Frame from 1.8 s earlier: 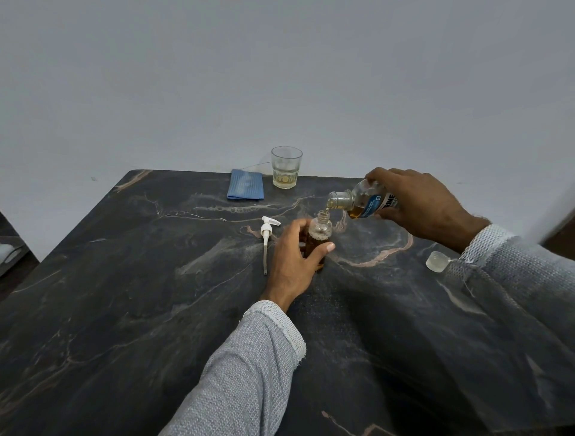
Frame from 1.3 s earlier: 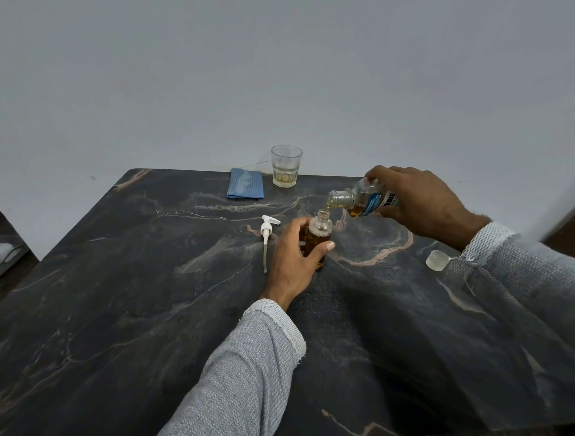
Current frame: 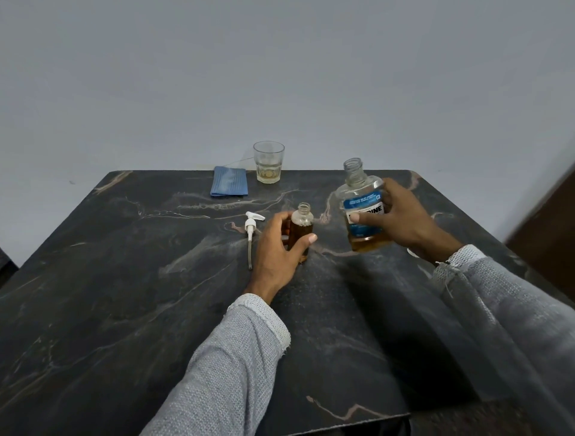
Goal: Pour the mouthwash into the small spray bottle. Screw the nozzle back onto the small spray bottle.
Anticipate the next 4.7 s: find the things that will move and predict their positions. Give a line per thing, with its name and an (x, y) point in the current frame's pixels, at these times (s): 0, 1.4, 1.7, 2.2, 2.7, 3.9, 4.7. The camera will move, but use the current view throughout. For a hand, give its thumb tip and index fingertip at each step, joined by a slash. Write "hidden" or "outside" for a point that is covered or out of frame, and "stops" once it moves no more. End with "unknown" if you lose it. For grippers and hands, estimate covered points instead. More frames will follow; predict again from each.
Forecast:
Listerine mouthwash bottle: (364, 210) (382, 219) stops
white pump nozzle: (251, 224) (251, 224) (251, 224) (251, 224) (257, 221) (274, 121) (297, 191)
left hand: (313, 234)/(296, 212) (313, 234)/(297, 214) (313, 234)/(296, 214) (284, 214)/(285, 212) (258, 215)/(259, 212) (285, 127)/(278, 122) (307, 201)/(303, 186)
right hand: (353, 216)/(362, 188) (375, 231)/(385, 204) (384, 235)/(414, 224) (290, 251)/(314, 222) (284, 241)/(301, 219) stops

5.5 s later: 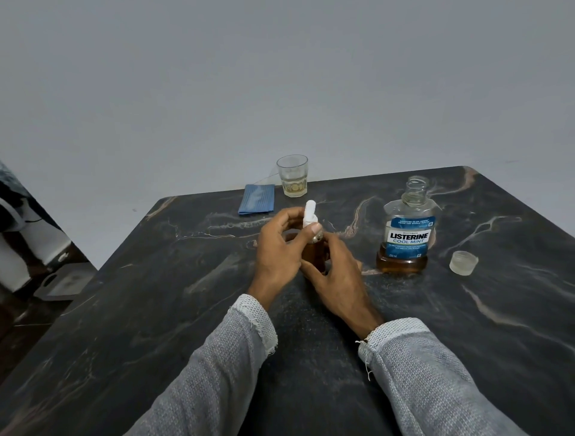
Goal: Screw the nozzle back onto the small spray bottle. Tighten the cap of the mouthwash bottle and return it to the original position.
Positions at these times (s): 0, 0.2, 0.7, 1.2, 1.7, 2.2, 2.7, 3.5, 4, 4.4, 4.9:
left hand: (316, 223)/(311, 209) (311, 223)/(311, 208) (317, 222)/(307, 215) (312, 223)/(311, 213) (315, 226)/(319, 218) (319, 224)/(317, 221) (317, 223)/(320, 218) (317, 237)/(309, 216) (338, 265)/(338, 257) (389, 253)/(378, 237) (407, 254)/(386, 225)
right hand: (297, 262)/(313, 235) (296, 262)/(312, 235) (296, 262)/(312, 235) (296, 261)/(312, 233) (296, 259)/(311, 234) (298, 259)/(312, 236) (298, 258)/(311, 236) (296, 267)/(321, 227) (360, 272)/(370, 269) (456, 257)/(466, 258) (452, 263)/(465, 243)

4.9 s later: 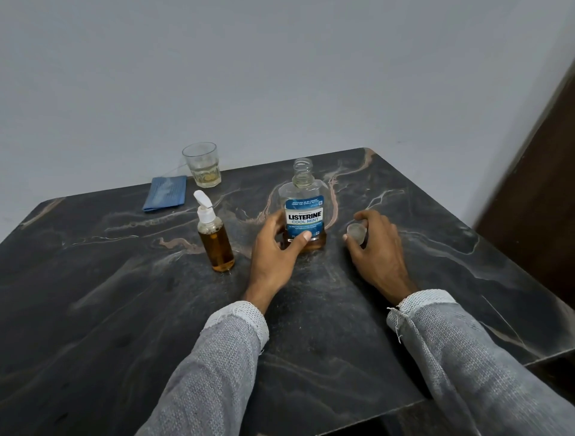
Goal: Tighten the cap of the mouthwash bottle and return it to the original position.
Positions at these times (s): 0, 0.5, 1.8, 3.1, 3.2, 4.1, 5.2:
Listerine mouthwash bottle: (305, 211) (306, 214) (312, 220) stops
translucent mouthwash cap: (357, 233) (345, 196) (311, 171) (311, 174) stops
left hand: (307, 233)/(288, 207) (309, 234)/(296, 213) (315, 242)/(305, 220) (314, 242)/(305, 217) (315, 242)/(305, 217) (313, 243)/(304, 218) (318, 268)/(307, 224)
right hand: (347, 236)/(357, 217) (332, 206)/(350, 179) (287, 182)/(311, 166) (295, 182)/(306, 169) (299, 185)/(301, 168) (294, 181)/(308, 174) (309, 249)/(315, 208)

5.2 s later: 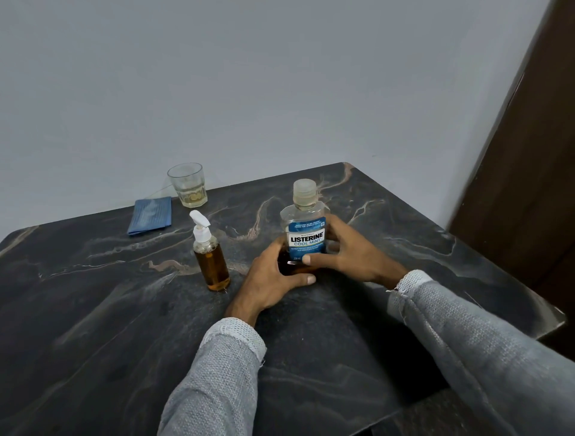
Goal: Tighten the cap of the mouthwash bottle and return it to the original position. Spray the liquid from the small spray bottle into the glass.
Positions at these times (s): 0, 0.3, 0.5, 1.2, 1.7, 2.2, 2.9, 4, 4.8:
Listerine mouthwash bottle: (306, 234) (317, 228) (346, 215) (388, 191) (391, 192) (349, 205) stops
small clear spray bottle: (212, 264) (212, 264) (212, 264) (212, 264) (212, 264) (212, 264) (211, 263) (225, 231) (236, 197)
white pump nozzle: (200, 227) (200, 227) (200, 227) (200, 227) (200, 227) (200, 227) (199, 225) (213, 188) (226, 161)
translucent mouthwash cap: (305, 191) (314, 188) (344, 176) (388, 158) stops
left hand: (314, 278)/(300, 237) (317, 270)/(293, 231) (313, 262)/(290, 231) (308, 261)/(287, 233) (307, 261)/(286, 234) (300, 268)/(282, 242) (198, 287)/(199, 276) (172, 234)/(167, 225) (202, 185)/(170, 176)
right hand: (304, 261)/(307, 220) (311, 255)/(318, 231) (332, 240)/(346, 221) (367, 215)/(386, 204) (368, 216)/(391, 204) (359, 233)/(384, 227) (200, 267)/(205, 227) (202, 229)/(223, 164) (217, 185)/(229, 146)

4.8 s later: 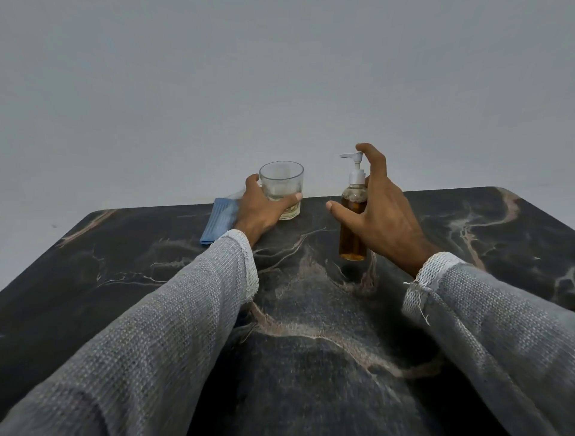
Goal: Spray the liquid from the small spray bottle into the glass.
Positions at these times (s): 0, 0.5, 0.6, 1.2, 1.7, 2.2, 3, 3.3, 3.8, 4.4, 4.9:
small clear spray bottle: (354, 224) (365, 234) (369, 242) (410, 385) outside outside outside outside outside (395, 411) (399, 396)
white pump nozzle: (357, 168) (366, 176) (370, 180) (420, 292) (370, 364) (323, 345) (306, 350) (294, 349) (306, 353) (418, 341) (413, 340)
clear drinking glass: (282, 190) (282, 194) (282, 198) (270, 334) (278, 337) (278, 336) (275, 332) (274, 332) (275, 330) (276, 337) (272, 341)
left hand: (301, 195)/(260, 175) (304, 200)/(270, 179) (303, 208)/(268, 182) (311, 387)/(245, 293) (321, 389)/(251, 295) (319, 394)/(243, 287) (314, 376)/(244, 287) (313, 376)/(245, 286) (314, 376)/(243, 286) (314, 377)/(243, 285) (315, 388)/(244, 285)
right hand: (328, 201)/(360, 146) (336, 212)/(369, 151) (338, 218)/(373, 152) (362, 327)/(409, 227) (327, 379)/(353, 286) (300, 351)/(308, 273) (285, 347)/(293, 288) (278, 352)/(283, 280) (279, 360)/(296, 278) (355, 347)/(377, 268) (387, 372)/(387, 306)

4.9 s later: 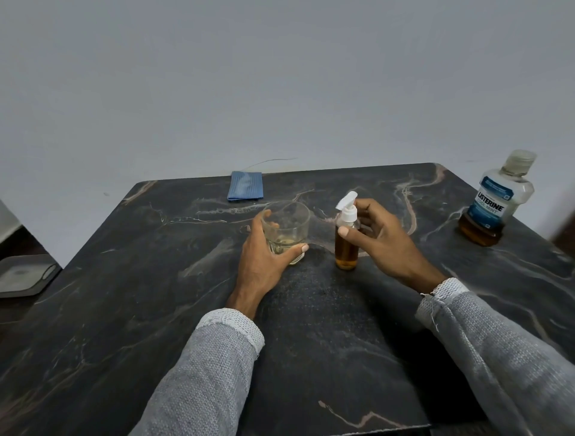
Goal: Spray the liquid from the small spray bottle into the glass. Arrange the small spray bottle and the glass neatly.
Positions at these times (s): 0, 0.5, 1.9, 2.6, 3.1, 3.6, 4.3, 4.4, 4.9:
small clear spray bottle: (347, 244) (343, 242) (331, 193) (322, 164) stops
white pump nozzle: (348, 207) (349, 203) (335, 160) (325, 136) stops
clear drinking glass: (287, 231) (287, 231) (286, 189) (283, 165) stops
left hand: (309, 246)/(269, 208) (308, 247)/(268, 208) (298, 204)/(277, 187) (296, 181)/(274, 168) (296, 182)/(275, 170) stops
right hand: (341, 231)/(342, 206) (331, 254)/(349, 216) (322, 203)/(334, 186) (314, 177)/(326, 166) (312, 178)/(323, 174) stops

